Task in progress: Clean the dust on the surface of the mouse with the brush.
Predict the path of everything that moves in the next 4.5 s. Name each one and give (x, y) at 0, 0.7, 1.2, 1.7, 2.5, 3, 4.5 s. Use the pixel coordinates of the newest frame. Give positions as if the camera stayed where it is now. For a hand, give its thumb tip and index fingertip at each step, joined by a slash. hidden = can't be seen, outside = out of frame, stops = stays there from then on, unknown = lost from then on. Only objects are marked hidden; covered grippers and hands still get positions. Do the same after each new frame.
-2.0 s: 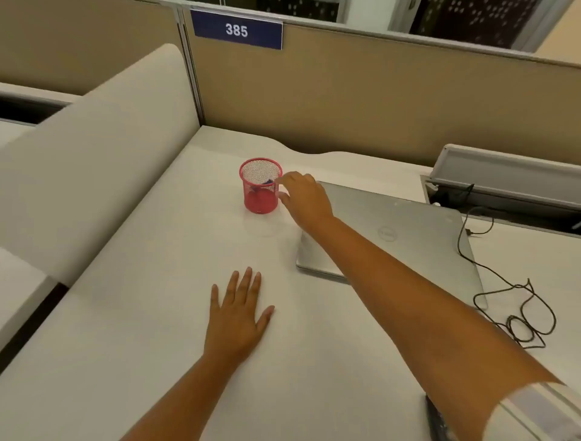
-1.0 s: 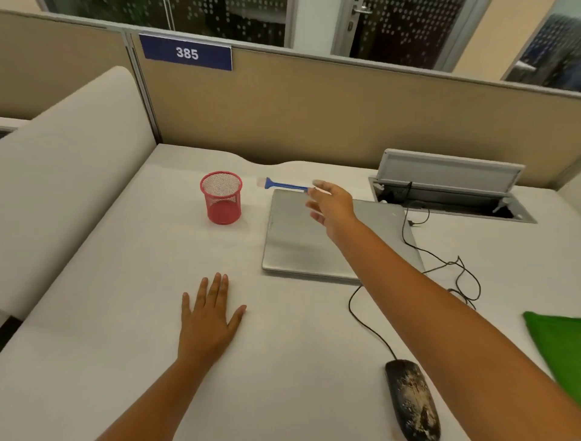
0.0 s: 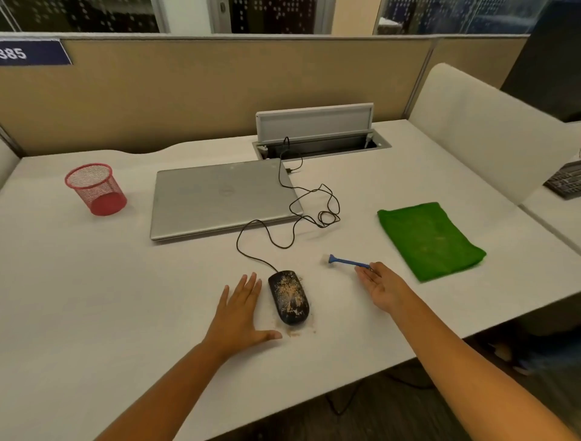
small blue brush: (349, 263) (344, 269) (342, 269) (343, 268) (345, 273) (302, 295) (202, 378)
black wired mouse: (289, 296) (289, 296) (289, 296) (291, 297) (275, 301) (229, 363) outside
left hand: (281, 335)/(258, 276) (296, 335)/(267, 273) (301, 332)/(267, 272) (307, 331)/(273, 270) (297, 337)/(255, 272) (254, 406)/(203, 337) outside/(110, 423)
right hand: (369, 265)/(368, 267) (357, 276)/(354, 283) (356, 277)/(354, 282) (357, 278)/(356, 283) (363, 281)/(358, 286) (324, 291)/(321, 294) (227, 356)/(229, 365)

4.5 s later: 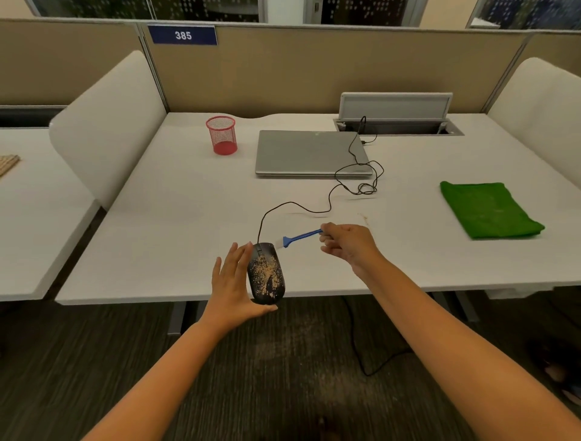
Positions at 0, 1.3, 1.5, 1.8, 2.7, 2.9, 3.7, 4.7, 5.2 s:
small blue brush: (302, 236) (277, 250) (279, 259) (280, 264) (291, 265) (286, 263) (281, 255) (309, 272) (322, 278)
black wired mouse: (266, 273) (247, 287) (248, 285) (252, 286) (264, 291) (264, 291) (265, 286) (269, 289) (271, 296)
left hand: (279, 306)/(252, 242) (261, 324)/(234, 255) (262, 321)/(235, 252) (264, 321)/(241, 253) (272, 330)/(255, 257) (274, 328)/(255, 255) (275, 323)/(253, 251) (278, 326)/(256, 254) (282, 335)/(261, 261)
right hand: (321, 225)/(320, 234) (296, 239)/(296, 247) (299, 246)/(300, 254) (303, 250)/(303, 260) (311, 254)/(309, 265) (304, 250)/(302, 263) (294, 241)/(297, 254) (329, 259)/(330, 269) (344, 270)/(343, 279)

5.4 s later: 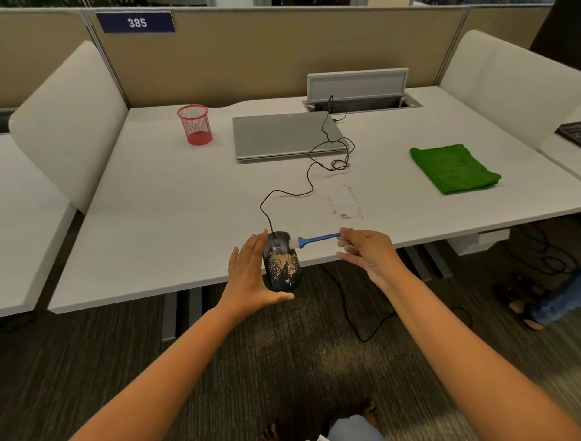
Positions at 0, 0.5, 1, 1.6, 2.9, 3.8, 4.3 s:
small blue brush: (317, 239) (311, 244) (311, 249) (320, 253) (327, 271) (322, 257) (326, 250)
left hand: (296, 295)/(266, 232) (295, 295)/(264, 233) (296, 298)/(266, 236) (296, 287)/(263, 226) (303, 280)/(272, 219) (300, 279)/(268, 219) (302, 291)/(278, 226)
right hand: (339, 229)/(339, 237) (334, 233)/(333, 241) (330, 236)/(331, 245) (341, 242)/(341, 252) (346, 270)/(347, 269) (342, 252)/(343, 260) (348, 244)/(348, 254)

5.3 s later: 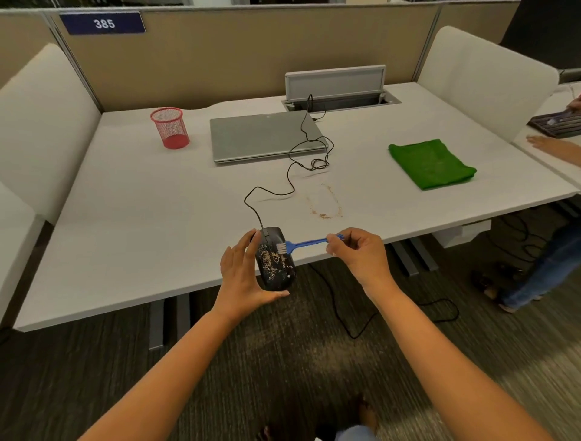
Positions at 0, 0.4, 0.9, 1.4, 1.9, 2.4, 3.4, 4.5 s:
small blue brush: (308, 244) (304, 242) (306, 247) (304, 238) (304, 228) (305, 241) (313, 244) (317, 241)
black wired mouse: (275, 259) (274, 256) (280, 252) (280, 250) (282, 251) (281, 250) (282, 244) (287, 249)
left hand: (290, 292)/(259, 227) (287, 289)/(257, 225) (294, 284)/(265, 222) (294, 284)/(267, 222) (295, 285)/(270, 221) (293, 284)/(270, 221) (297, 274)/(267, 213) (300, 284)/(275, 219)
right hand: (326, 236)/(328, 245) (322, 237)/(323, 244) (324, 241)/(323, 240) (322, 231)/(320, 233) (323, 222)/(323, 228) (315, 240)/(313, 236) (337, 238)/(334, 243) (340, 235)/(337, 239)

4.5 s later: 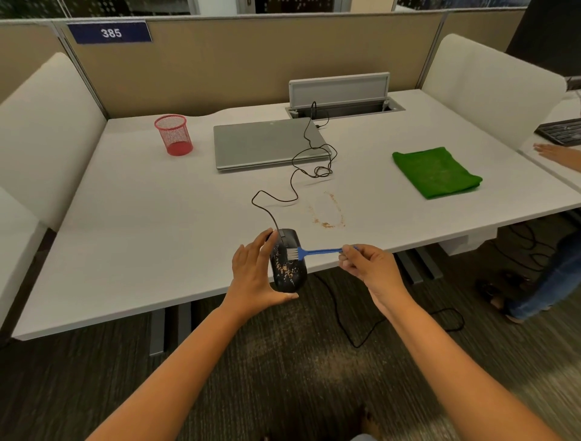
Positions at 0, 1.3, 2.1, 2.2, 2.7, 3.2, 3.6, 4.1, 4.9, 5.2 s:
small blue brush: (319, 252) (314, 243) (317, 233) (316, 239) (316, 230) (314, 237) (318, 232) (319, 243) (321, 251) (320, 253)
black wired mouse: (288, 260) (294, 265) (296, 263) (296, 265) (301, 266) (297, 265) (294, 264) (293, 266) (289, 264) (287, 265)
left hand: (301, 296)/(276, 229) (307, 301)/(283, 232) (309, 299)/(286, 230) (308, 301)/(286, 231) (312, 302)/(291, 233) (311, 301)/(285, 232) (308, 300)/(277, 230) (306, 300)/(276, 231) (304, 300)/(274, 231) (301, 298)/(268, 233)
right hand: (342, 247)/(339, 251) (331, 233)/(332, 243) (332, 224)/(334, 238) (329, 229)/(333, 242) (330, 221)/(330, 235) (328, 227)/(332, 239) (332, 224)/(334, 237) (337, 233)/(341, 244) (336, 241)/(341, 251) (337, 246)/(340, 254)

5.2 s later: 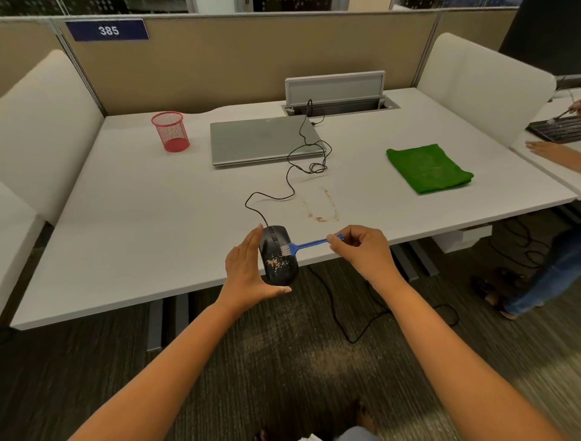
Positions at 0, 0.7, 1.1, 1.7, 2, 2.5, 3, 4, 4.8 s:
small blue brush: (310, 244) (301, 237) (302, 252) (301, 262) (302, 267) (300, 264) (305, 262) (321, 250) (319, 251)
right hand: (327, 237)/(330, 244) (317, 229)/(319, 238) (317, 242)/(321, 251) (312, 253)/(318, 263) (315, 262)/(322, 269) (314, 257)/(319, 265) (319, 255)/(324, 263) (343, 242)/(343, 254) (337, 240)/(343, 252)

